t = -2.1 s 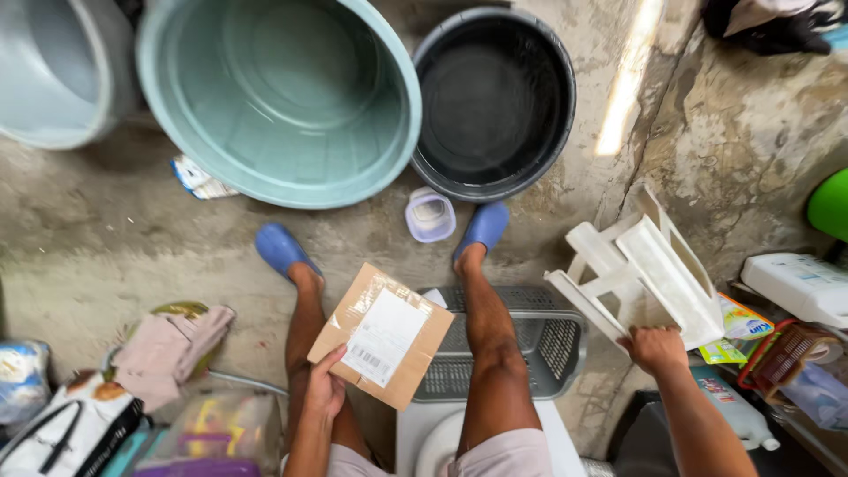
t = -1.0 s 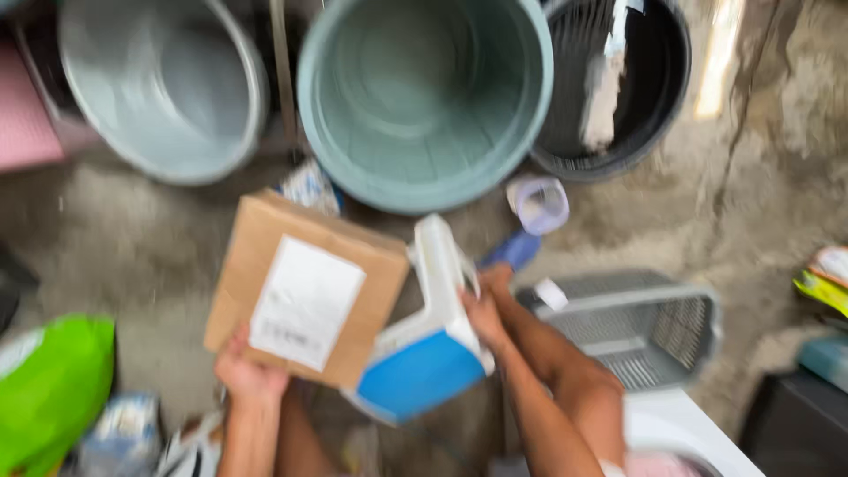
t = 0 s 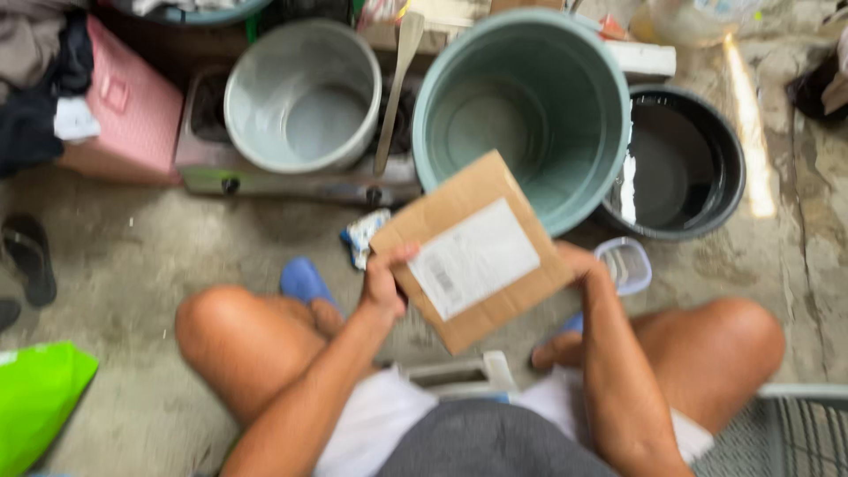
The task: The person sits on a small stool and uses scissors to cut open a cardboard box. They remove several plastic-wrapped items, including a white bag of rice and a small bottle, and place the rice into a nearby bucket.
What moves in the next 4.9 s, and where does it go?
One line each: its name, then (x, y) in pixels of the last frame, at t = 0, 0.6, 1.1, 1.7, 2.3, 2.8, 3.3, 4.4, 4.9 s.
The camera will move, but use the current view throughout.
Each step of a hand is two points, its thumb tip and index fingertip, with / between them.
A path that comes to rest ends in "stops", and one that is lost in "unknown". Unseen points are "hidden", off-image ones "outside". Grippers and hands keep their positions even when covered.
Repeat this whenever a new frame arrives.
taped cardboard box: (473, 252) (471, 319) (564, 410) (599, 298) outside hidden outside hidden outside
left hand: (410, 249)/(423, 231) (372, 348)/(360, 269) (535, 462)/(503, 343) (604, 343)/(595, 244) outside outside outside unknown
right hand: (528, 230)/(526, 241) (554, 387)/(544, 293) (607, 471)/(624, 375) (608, 353)/(645, 296) outside unknown

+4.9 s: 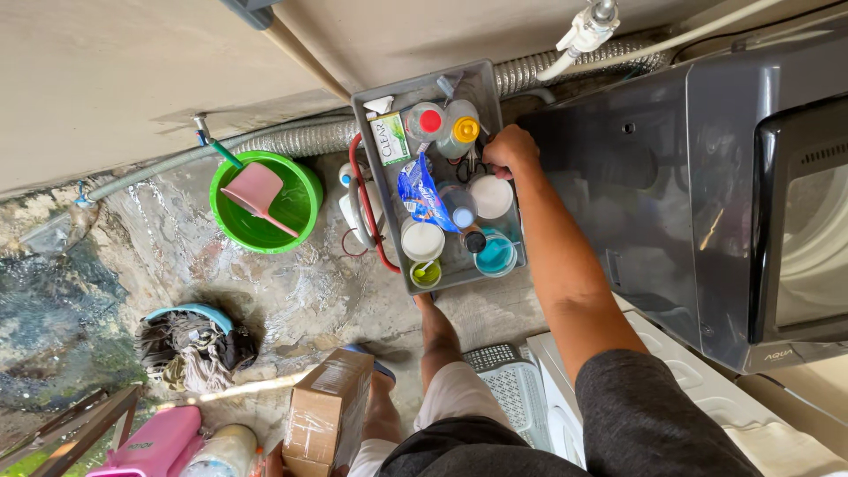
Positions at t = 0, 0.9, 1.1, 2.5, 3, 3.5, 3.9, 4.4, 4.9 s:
taped cardboard box: (327, 413) (338, 423) (337, 425) outside outside outside outside outside outside
black-handled scissors: (470, 162) (470, 162) (464, 160) (498, 458) outside outside outside outside outside
left hand: (344, 450)/(292, 415) (356, 459)/(302, 423) (356, 462)/(302, 427) outside outside outside outside outside outside
right hand: (483, 156)/(488, 160) (471, 165)/(477, 157) (469, 155)/(479, 148) outside outside outside outside outside outside

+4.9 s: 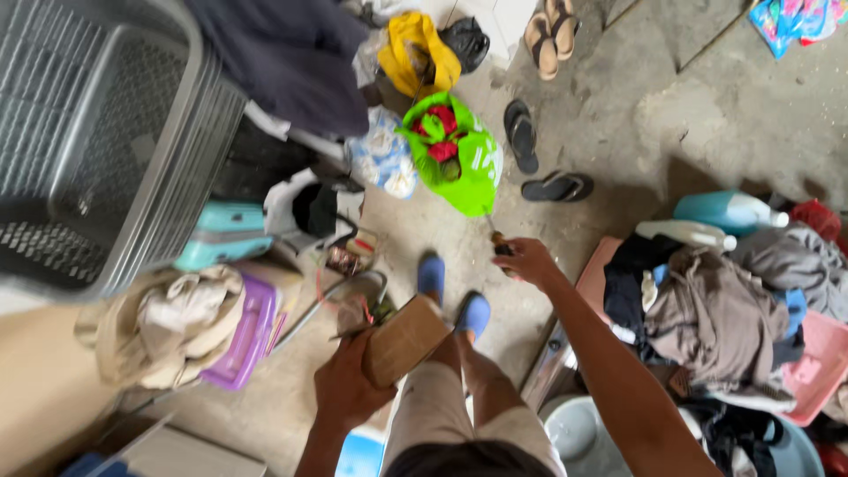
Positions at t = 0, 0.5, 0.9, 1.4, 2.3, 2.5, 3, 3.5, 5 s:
taped cardboard box: (405, 341) (389, 263) (446, 279) outside outside outside outside outside outside
black-handled scissors: (352, 333) (342, 258) (420, 357) outside outside outside outside outside outside
screwdriver: (497, 238) (418, 73) (435, 73) hidden hidden hidden hidden hidden hidden
left hand: (394, 387)/(371, 330) (381, 299)/(358, 251) (419, 306)/(423, 259) outside outside outside outside outside outside
right hand: (481, 255)/(489, 252) (402, 106)/(419, 101) (502, 261)/(501, 258) outside outside outside outside outside outside

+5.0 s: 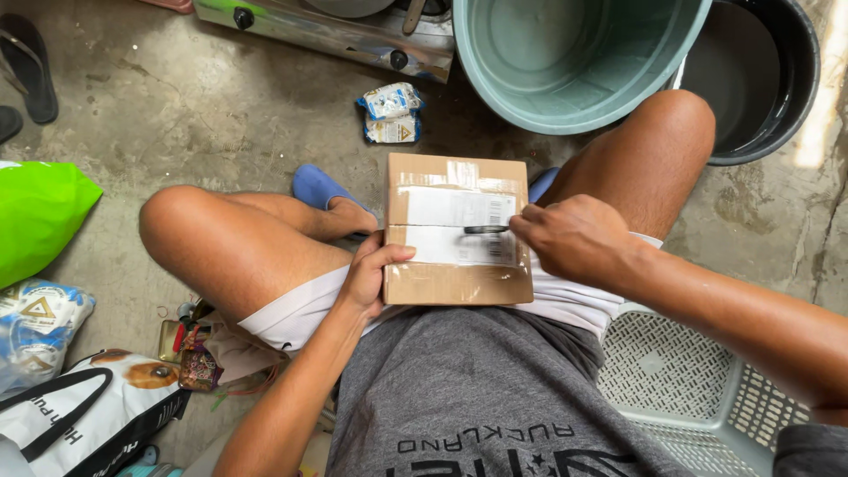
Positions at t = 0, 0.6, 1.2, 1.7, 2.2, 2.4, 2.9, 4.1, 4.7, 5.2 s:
taped cardboard box: (458, 229) (417, 205) (416, 259) (379, 129) (390, 129) (388, 137) (382, 154) (443, 204) (367, 161) (350, 145)
black-handled scissors: (490, 229) (576, 72) (457, 140) (421, 106) (374, 133) (384, 138) (509, 29) (514, 271) (391, 72) (369, 99)
left hand: (406, 251)/(413, 229) (355, 234)/(360, 186) (377, 282)/(376, 217) (384, 196)/(334, 147) (402, 189)/(353, 151) (402, 190)/(356, 159) (377, 197)/(338, 144) (374, 203)/(420, 197) (367, 195)/(315, 162) (347, 184)/(302, 158)
right hand: (541, 240)/(521, 226) (545, 164)/(551, 111) (479, 217)/(438, 175) (449, 111)/(457, 100) (413, 141)/(406, 123) (430, 162)/(427, 147) (464, 124)/(469, 71) (515, 254)/(453, 206) (419, 99)/(430, 100) (398, 134)/(409, 132)

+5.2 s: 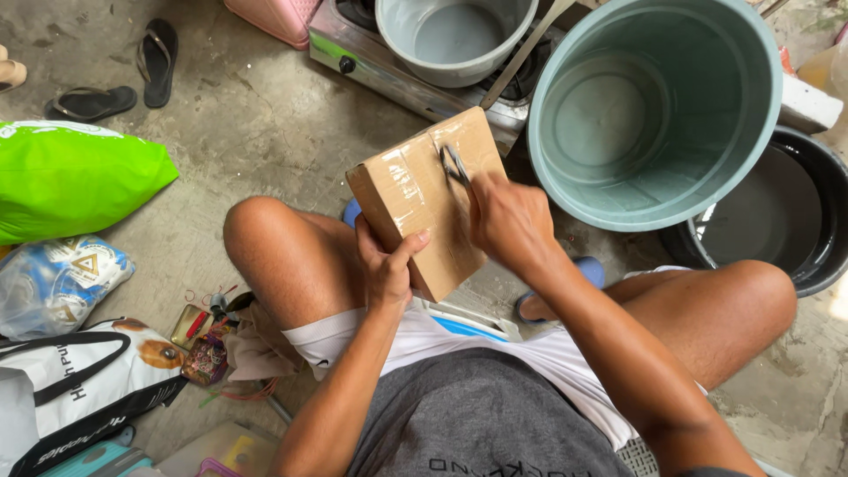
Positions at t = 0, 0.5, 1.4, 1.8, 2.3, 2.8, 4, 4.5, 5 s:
taped cardboard box: (431, 203) (396, 193) (366, 268) (381, 273) (392, 277) (416, 322) (202, 288) (145, 277) outside
taped cardboard box: hidden (414, 97) (437, 190) (459, 224) (466, 218) (503, 249) (492, 228) hidden hidden
black-handled scissors: (457, 170) (562, 168) (448, 129) (429, 179) (480, 145) (517, 207) hidden hidden hidden
left hand: (421, 235)/(386, 203) (388, 208)/(369, 183) (358, 298)/(343, 229) (372, 310)/(353, 238) (383, 316)/(367, 246) (390, 361)/(386, 276) (166, 301)/(211, 288) (97, 277)/(143, 275) outside/(17, 234)
right hand: (474, 203)/(483, 204) (561, 183)/(556, 195) (474, 146)/(453, 134) (479, 182)/(453, 162) (511, 170)/(504, 152) (525, 278)/(522, 212) (467, 306)/(457, 264) unknown

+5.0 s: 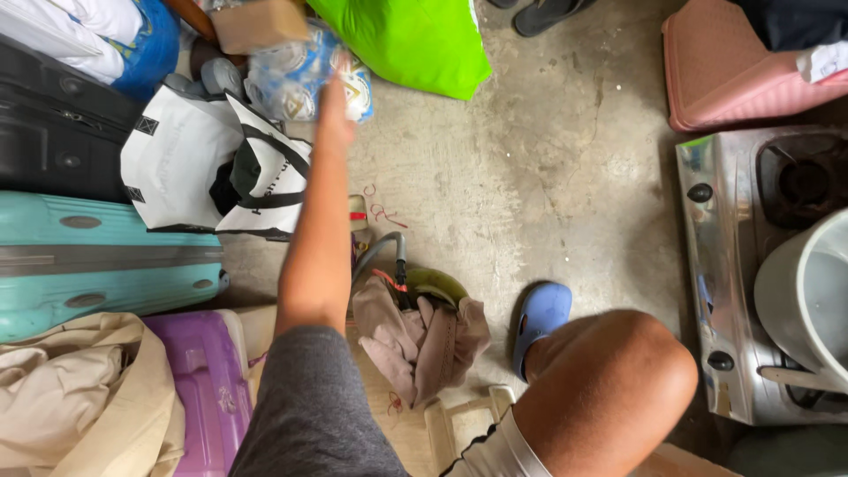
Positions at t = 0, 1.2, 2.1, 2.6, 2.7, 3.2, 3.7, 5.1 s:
taped cardboard box: (261, 25) hidden hidden hidden hidden hidden (690, 223) hidden
taped cardboard box: hidden outside outside outside outside (678, 401) (668, 447) (799, 462)
black-handled scissors: hidden outside hidden hidden hidden (574, 444) (592, 435) outside
left hand: (348, 28)/(362, 47) outside (756, 438)/outside outside outside (672, 381)/(666, 359) (678, 386)/(668, 388) (793, 431)/(797, 417)
right hand: (715, 451)/(752, 443) outside outside outside outside (565, 457)/(576, 457) (589, 433)/(595, 431) outside

